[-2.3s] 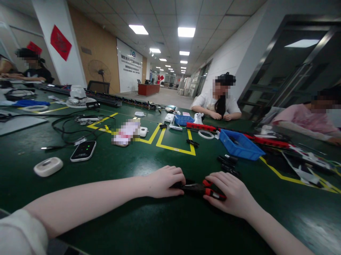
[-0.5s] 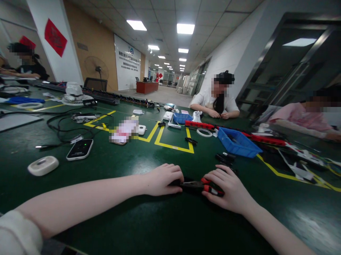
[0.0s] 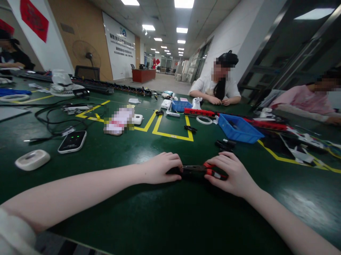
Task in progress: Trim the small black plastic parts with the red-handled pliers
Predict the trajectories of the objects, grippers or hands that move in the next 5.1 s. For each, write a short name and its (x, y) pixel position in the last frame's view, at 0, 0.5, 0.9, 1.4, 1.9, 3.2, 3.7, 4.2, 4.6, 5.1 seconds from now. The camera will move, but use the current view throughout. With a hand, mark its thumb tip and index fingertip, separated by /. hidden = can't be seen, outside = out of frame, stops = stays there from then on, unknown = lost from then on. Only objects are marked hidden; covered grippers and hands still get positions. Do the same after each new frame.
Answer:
red-handled pliers: (205, 169) (202, 169) (203, 170) (202, 173) stops
right hand: (206, 174)/(206, 166) (201, 173)/(203, 165) (204, 174)/(204, 166) (202, 177)/(203, 168) stops

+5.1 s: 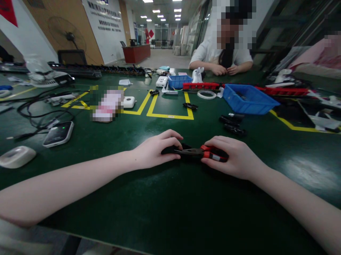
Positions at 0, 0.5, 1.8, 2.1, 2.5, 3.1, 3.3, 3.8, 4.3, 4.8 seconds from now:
left hand: (178, 156)/(181, 151) (180, 157)/(182, 153) (178, 149)/(180, 152) (178, 148)/(179, 150) (176, 149)/(181, 147) (176, 160)/(179, 154) (176, 162)/(180, 153) (176, 164)/(176, 155) (176, 163)/(176, 156) (176, 161)/(177, 156)

